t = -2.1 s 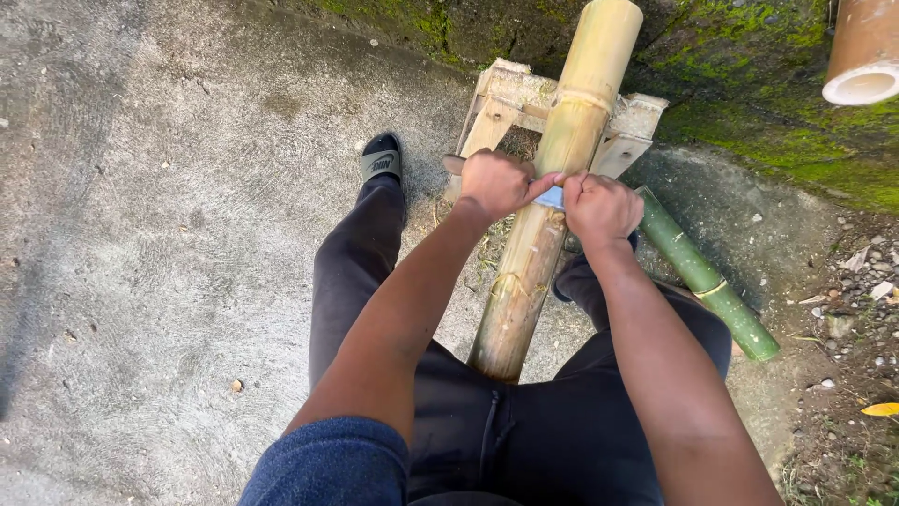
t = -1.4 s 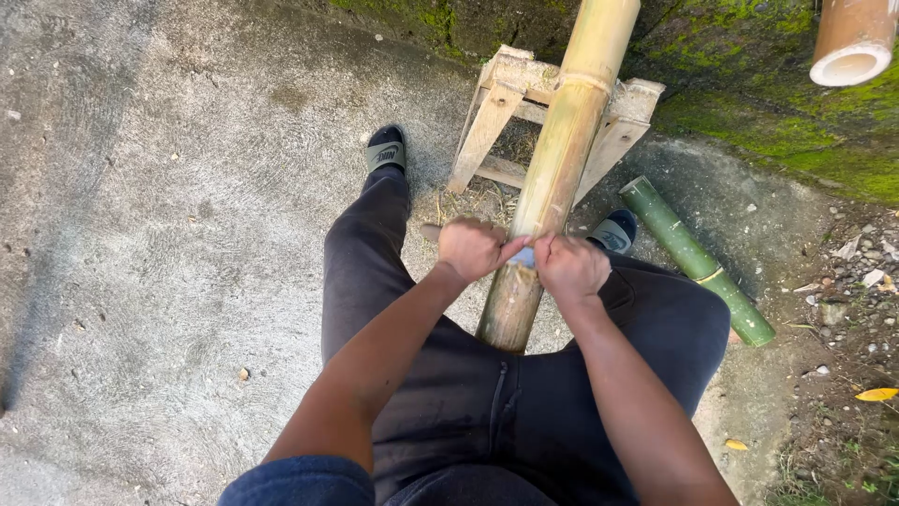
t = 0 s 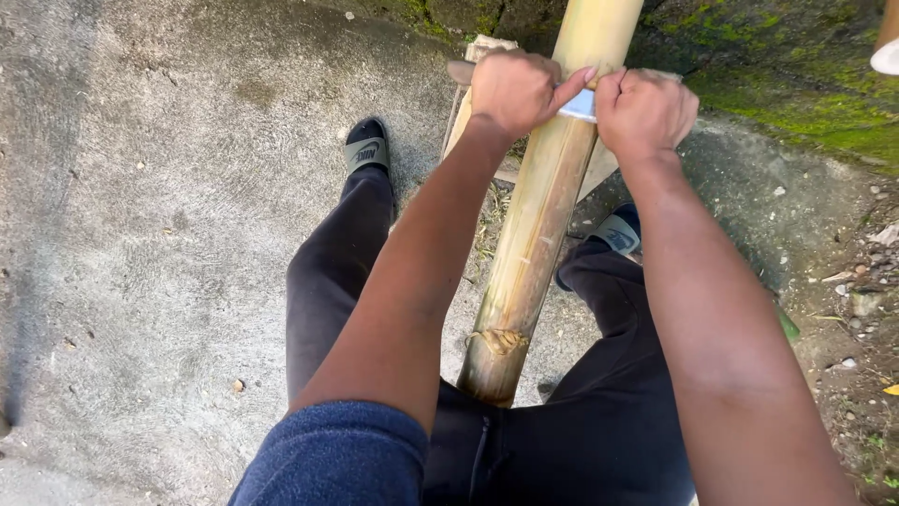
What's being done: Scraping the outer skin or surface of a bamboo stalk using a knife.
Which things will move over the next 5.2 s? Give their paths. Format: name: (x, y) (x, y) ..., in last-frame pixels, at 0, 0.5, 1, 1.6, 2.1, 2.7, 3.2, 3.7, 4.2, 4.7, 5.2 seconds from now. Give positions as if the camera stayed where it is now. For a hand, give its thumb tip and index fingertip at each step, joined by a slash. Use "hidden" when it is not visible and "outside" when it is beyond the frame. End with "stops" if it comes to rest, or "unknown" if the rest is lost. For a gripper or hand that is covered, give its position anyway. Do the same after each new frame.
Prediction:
knife with wooden handle: (570, 101) (566, 126) (565, 136) (538, 212) (575, 90) (573, 89) (576, 90) (574, 107) (568, 140) (563, 178) (553, 217)
left hand: (589, 78)/(544, 95) (587, 106)/(540, 123) (584, 117)/(539, 132) (554, 197)/(511, 207) (596, 53)/(566, 79) (593, 46)/(562, 82) (598, 34)/(571, 74) (597, 57)/(572, 92) (588, 95)/(565, 129) (580, 133)/(556, 164) (573, 177)/(548, 205)
right hand: (618, 73)/(621, 96) (617, 95)/(618, 125) (612, 107)/(616, 133) (571, 190)/(583, 207) (616, 58)/(616, 90) (610, 50)/(614, 85) (622, 46)/(620, 75) (623, 68)/(617, 96) (610, 102)/(610, 131) (603, 139)/(601, 166) (594, 182)/(589, 206)

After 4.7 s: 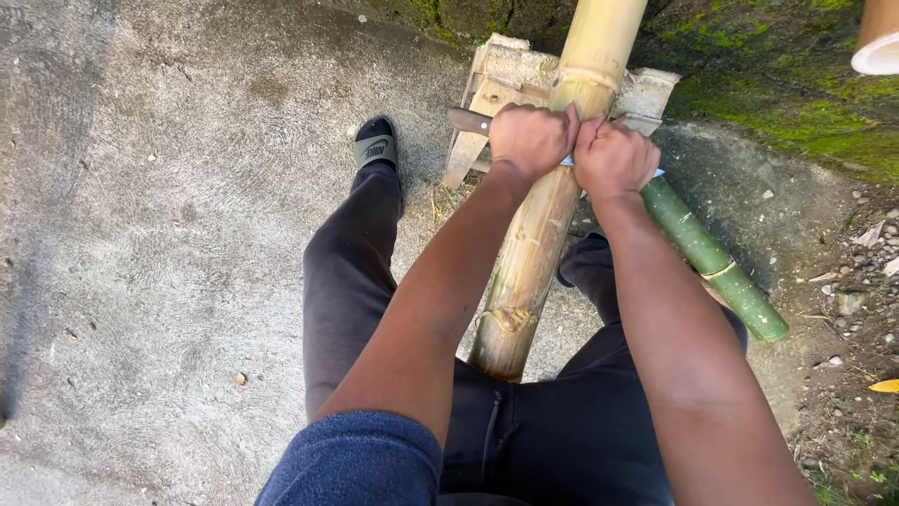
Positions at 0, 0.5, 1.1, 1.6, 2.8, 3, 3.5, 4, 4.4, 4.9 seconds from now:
knife with wooden handle: (559, 152) (550, 188) (536, 237) (528, 273) (571, 68) (572, 66) (563, 113) (556, 163) (542, 224) (529, 262)
left hand: (575, 107)/(552, 139) (568, 148)/(545, 176) (552, 196)/(532, 224) (540, 235)/(522, 262) (587, 34)/(558, 55) (588, 30)/(559, 53) (576, 80)/(549, 102) (567, 134)/(541, 155) (555, 196)/(531, 213) (541, 237)/(518, 252)
right hand: (596, 114)/(594, 142) (588, 155)/(584, 179) (574, 202)/(570, 227) (561, 242)/(561, 261) (605, 39)/(608, 65) (607, 38)/(608, 61) (594, 82)/(597, 102) (581, 135)/(587, 157) (571, 197)/(576, 217) (552, 239)/(562, 255)

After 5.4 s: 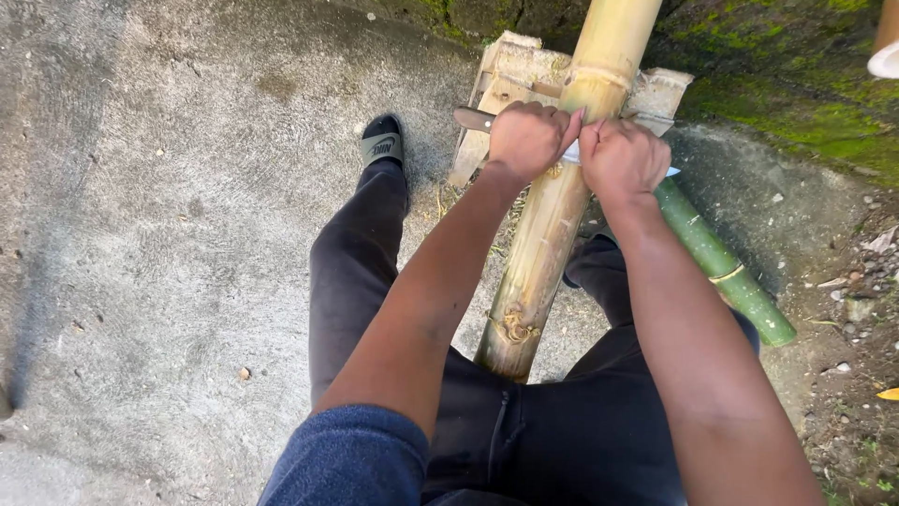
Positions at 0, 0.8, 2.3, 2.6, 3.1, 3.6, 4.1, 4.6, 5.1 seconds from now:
knife with wooden handle: (567, 148) (551, 224) (553, 210) (547, 226) (536, 263) (538, 246) (545, 229) (514, 315) (561, 184)
left hand: (581, 117)/(554, 138) (561, 194)/(536, 213) (562, 180)/(538, 199) (556, 201)/(532, 218) (542, 236)/(521, 253) (550, 221)/(524, 235) (559, 203)/(533, 218) (526, 289)/(505, 302) (578, 156)/(551, 172)
right hand: (596, 121)/(602, 141) (575, 195)/(583, 213) (579, 178)/(586, 196) (573, 197)/(581, 217) (558, 234)/(568, 253) (564, 220)/(571, 236) (574, 199)/(579, 221) (540, 286)/(548, 305) (593, 154)/(597, 179)

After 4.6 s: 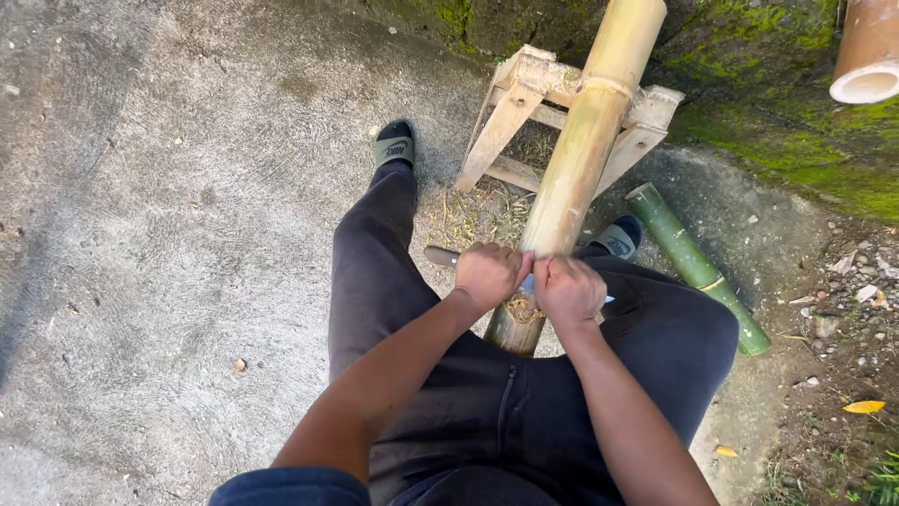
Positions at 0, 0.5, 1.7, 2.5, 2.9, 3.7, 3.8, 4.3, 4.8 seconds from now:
knife with wooden handle: (521, 280) (566, 166) (587, 83) (589, 90) (586, 102) (580, 115) (580, 120) (574, 141) (563, 179)
left hand: (533, 255)/(513, 268) (582, 140)/(557, 155) (611, 55)/(583, 70) (611, 62)/(583, 80) (608, 74)/(580, 89) (602, 87)/(574, 104) (601, 92)/(574, 109) (595, 112)/(568, 128) (585, 155)/(556, 170)
right hand: (546, 253)/(552, 272) (595, 139)/(597, 163) (625, 62)/(619, 79) (620, 72)/(618, 88) (618, 78)/(614, 99) (609, 91)/(608, 111) (608, 95)/(607, 118) (602, 116)/(601, 134) (592, 154)/(591, 178)

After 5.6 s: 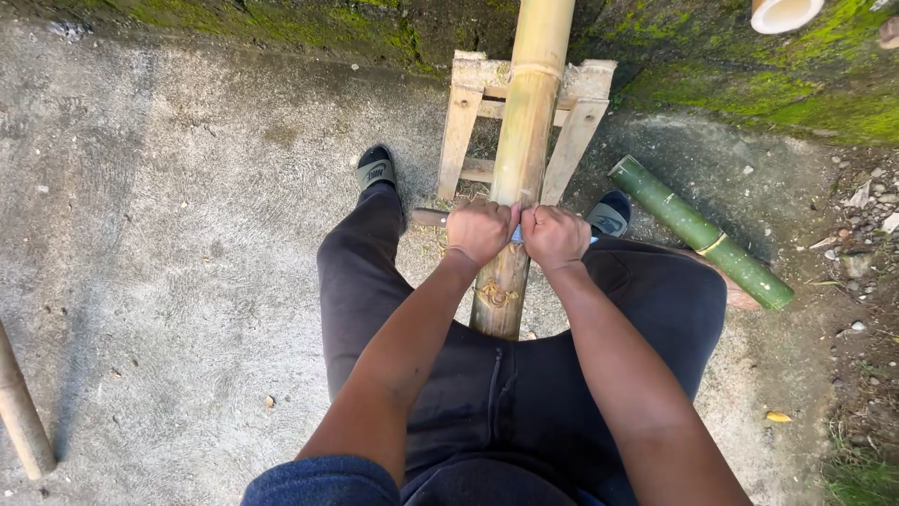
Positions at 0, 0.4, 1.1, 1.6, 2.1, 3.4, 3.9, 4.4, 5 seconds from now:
knife with wooden handle: (506, 231) (504, 253) (513, 215) (533, 76) (536, 60) (530, 71) stops
left hand: (519, 207)/(500, 224) (515, 230)/(497, 246) (522, 188)/(502, 206) (549, 47)/(529, 63) (552, 30)/(530, 49) (549, 38)/(524, 58) stops
right hand: (531, 205)/(536, 224) (528, 227)/(533, 246) (532, 188)/(544, 214) (559, 47)/(563, 72) (564, 37)/(565, 56) (559, 50)/(558, 73) stops

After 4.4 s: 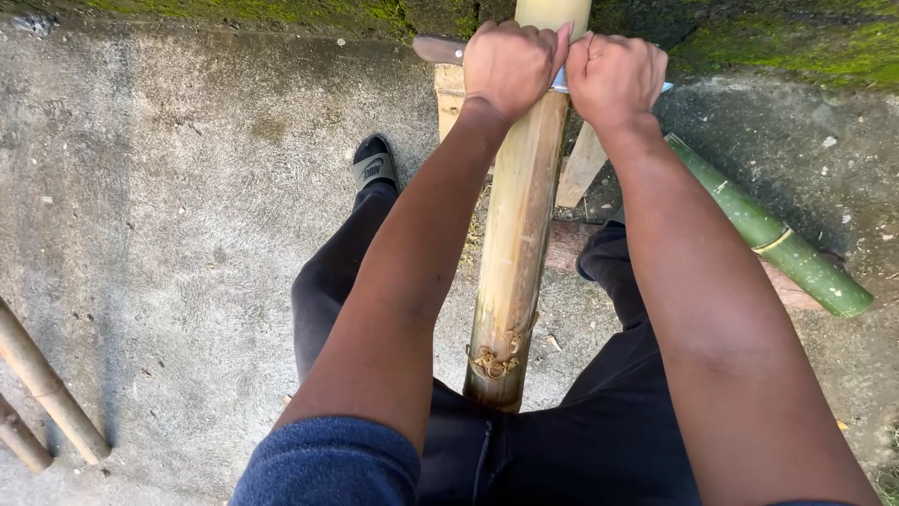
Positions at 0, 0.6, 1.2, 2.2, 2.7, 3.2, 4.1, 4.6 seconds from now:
knife with wooden handle: (546, 73) (546, 74) (543, 76) (543, 83) (543, 83) (540, 93) (537, 104) (527, 158)
left hand: (567, 32)/(535, 58) (568, 31)/(537, 58) (562, 33)/(532, 61) (561, 38)/(531, 66) (561, 40)/(532, 69) (556, 49)/(527, 76) (553, 63)/(525, 92) (540, 125)/(515, 149)
right hand: (585, 39)/(589, 67) (586, 41)/(587, 64) (580, 41)/(585, 67) (579, 45)/(584, 70) (580, 47)/(584, 72) (572, 54)/(580, 83) (566, 70)/(576, 95) (553, 124)/(563, 148)

